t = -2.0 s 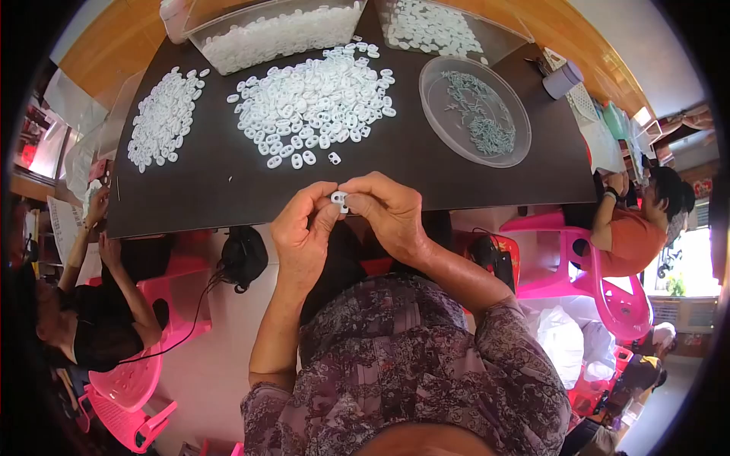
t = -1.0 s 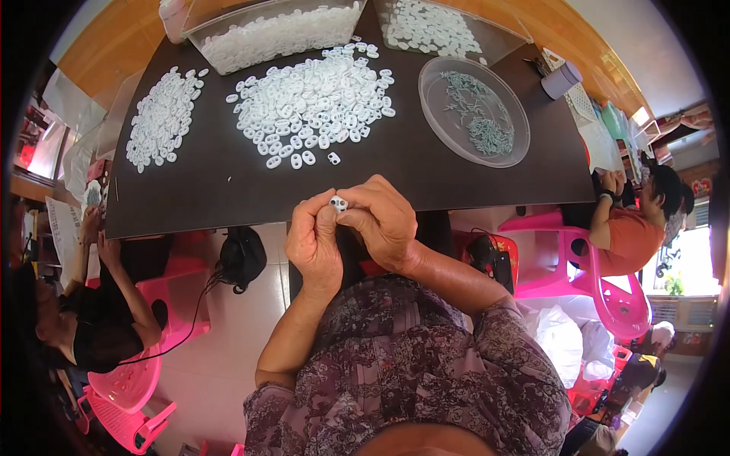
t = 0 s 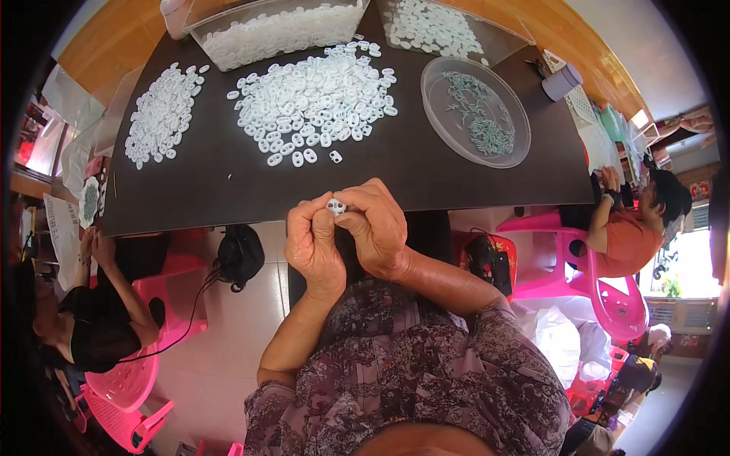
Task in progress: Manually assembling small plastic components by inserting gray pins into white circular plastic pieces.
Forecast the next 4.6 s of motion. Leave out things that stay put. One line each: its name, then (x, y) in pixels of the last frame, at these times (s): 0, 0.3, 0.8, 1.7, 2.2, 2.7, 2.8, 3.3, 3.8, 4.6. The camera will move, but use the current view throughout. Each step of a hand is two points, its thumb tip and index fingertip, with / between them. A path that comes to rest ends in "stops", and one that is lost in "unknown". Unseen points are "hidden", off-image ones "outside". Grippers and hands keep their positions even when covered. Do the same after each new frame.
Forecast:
white two-hole plastic shell: (335, 205) (333, 204) (338, 216) (393, 150) hidden hidden hidden hidden hidden hidden
left hand: (326, 212)/(327, 198) (320, 210)/(319, 195) (329, 226)/(328, 207) (334, 169)/(340, 154) (333, 164)/(337, 161) (331, 167)/(334, 163) (330, 164)/(331, 161) (332, 171)/(334, 171) (343, 172)/(340, 165) unknown
right hand: (337, 215)/(344, 195) (332, 217)/(338, 192) (335, 221)/(343, 204) (400, 152)/(401, 143) outside (452, 107)/(449, 102) (449, 110)/(446, 106) (452, 111)/(449, 107) (453, 110)/(451, 107) (379, 173)/(374, 177)

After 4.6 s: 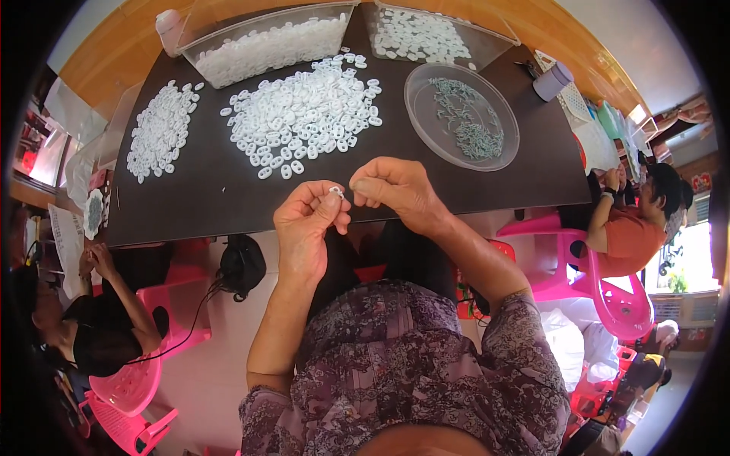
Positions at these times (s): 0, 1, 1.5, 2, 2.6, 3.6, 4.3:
white plastic insert: hidden (332, 200) (332, 203) (330, 206) (321, 203) (287, 207) (300, 199)
small gray pin: (344, 197) (339, 202) (340, 203) (337, 206) (328, 205) (295, 204) (308, 196)
white two-hole plastic shell: (298, 166) (298, 166) (298, 166) (298, 166) (298, 166) (295, 168) (314, 183)
right hand: (361, 183)/(357, 187) (350, 201)/(347, 197) (349, 202)/(347, 199) (345, 202)/(345, 202) (337, 200)/(337, 200) (304, 173)/(309, 168) (325, 181)/(323, 189)

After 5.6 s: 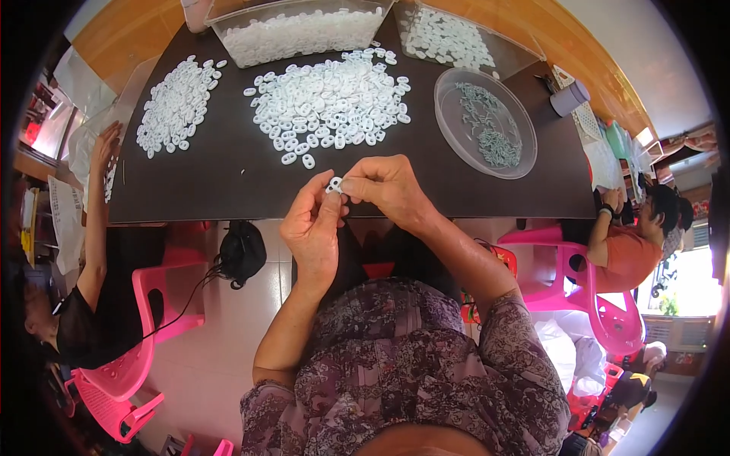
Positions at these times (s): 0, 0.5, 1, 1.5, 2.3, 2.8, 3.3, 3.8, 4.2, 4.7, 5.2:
white plastic insert: (331, 190) (333, 190) (340, 190) (344, 198) (343, 205) hidden hidden hidden hidden hidden hidden
white two-hole plastic shell: (335, 184) (336, 183) (340, 183) (344, 190) (341, 197) (346, 207) (343, 211) hidden hidden hidden hidden
white two-hole plastic shell: (308, 161) (308, 161) (308, 161) (308, 161) (308, 161) (308, 161) (308, 161) (308, 161) (309, 160) (323, 165) hidden
left hand: (335, 191)/(331, 174) (331, 188)/(332, 173) (331, 187)/(333, 173) (335, 193)/(337, 179) (326, 203)/(332, 191) (331, 213)/(338, 201) (331, 216)/(337, 206) (303, 186)/(302, 171) (311, 169)/(306, 160) (312, 171)/(317, 163) (334, 178)/(336, 169)
right hand: (349, 184)/(348, 191) (347, 190)/(347, 176) (347, 195)/(346, 175) (348, 204)/(351, 182) (339, 212)/(348, 186) (343, 214)/(351, 197) (337, 216)/(347, 201) (399, 133)/(401, 127) (482, 3)/outside (457, 48)/(455, 40) (479, 131)/(478, 130)

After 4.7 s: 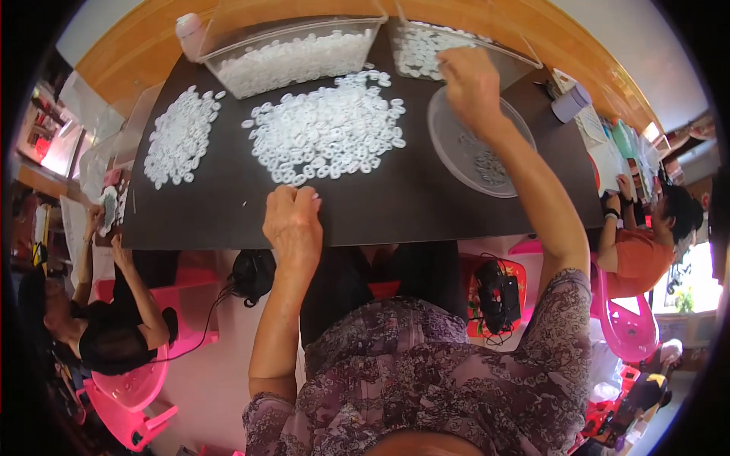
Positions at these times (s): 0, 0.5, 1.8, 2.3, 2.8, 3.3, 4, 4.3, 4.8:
white two-hole plastic shell: (316, 196) hidden (341, 208) (340, 208) (329, 201) stops
left hand: (307, 201)/(311, 194) (328, 207)/(330, 199) (334, 206)/(331, 200) (332, 201)/(333, 194) (318, 187)/(331, 172) (360, 173)/(367, 159) (415, 232)/(405, 221) (414, 245)/(411, 241) (372, 210)/(373, 206)
right hand: (442, 65)/(439, 57) (473, 146)/(472, 146) (457, 144)/(458, 143) (459, 149)/(457, 143) (452, 163)/(451, 156) (441, 172)/(440, 164) (432, 186)/(433, 179) (429, 191)/(429, 184) (403, 209)/(402, 200)

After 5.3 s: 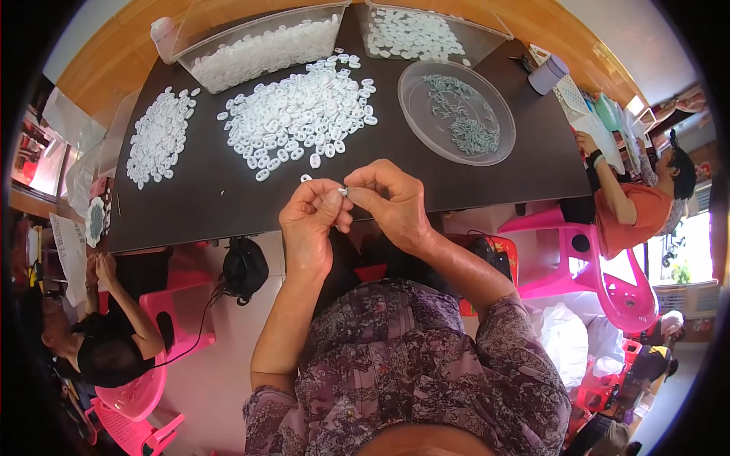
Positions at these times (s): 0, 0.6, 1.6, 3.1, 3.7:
white plastic insert: (342, 192) (333, 195) (331, 200) (313, 209) (285, 209)
small gray pin: (347, 190) (337, 198) (337, 200) (319, 210) (291, 207)
left hand: (334, 190)/(338, 188) (332, 194)/(333, 188) (332, 202)/(329, 191) (316, 210)/(314, 197) (283, 210)/(282, 199)
right hand: (354, 192)/(352, 183) (351, 198)/(346, 193) (346, 202)/(343, 190) (333, 205)/(334, 201) (308, 177)/(315, 171)

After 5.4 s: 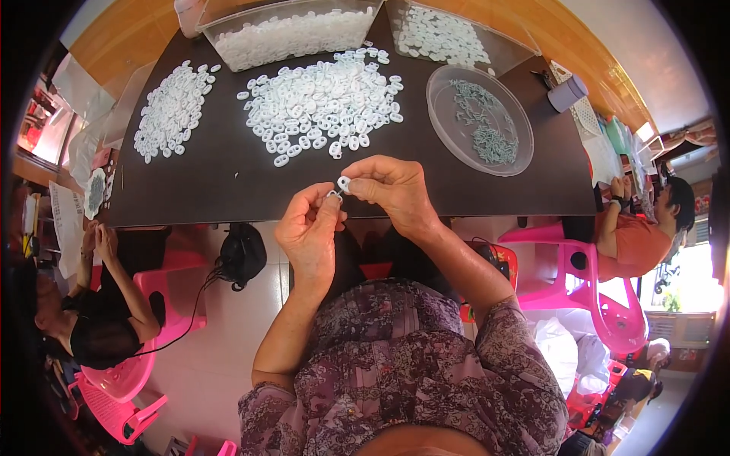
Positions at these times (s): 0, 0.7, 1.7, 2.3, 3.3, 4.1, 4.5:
white two-hole plastic shell: (344, 184) (348, 188) (364, 187) (371, 188) (369, 192) (372, 202) (371, 203)
white plastic insert: (333, 196) (344, 194) (364, 194) (369, 196) (367, 202) hidden hidden
left hand: (334, 198)/(331, 185) (344, 194)/(340, 176) (351, 190)/(352, 174) (360, 193)/(360, 176) (355, 198)/(357, 181) (354, 212)/(353, 192) (355, 213)/(355, 196)
right hand: (352, 185)/(346, 175) (358, 193)/(351, 182) (367, 200)/(368, 176) (374, 200)/(377, 181) (367, 209)/(378, 184) (373, 213)/(378, 189) (369, 212)/(376, 192)

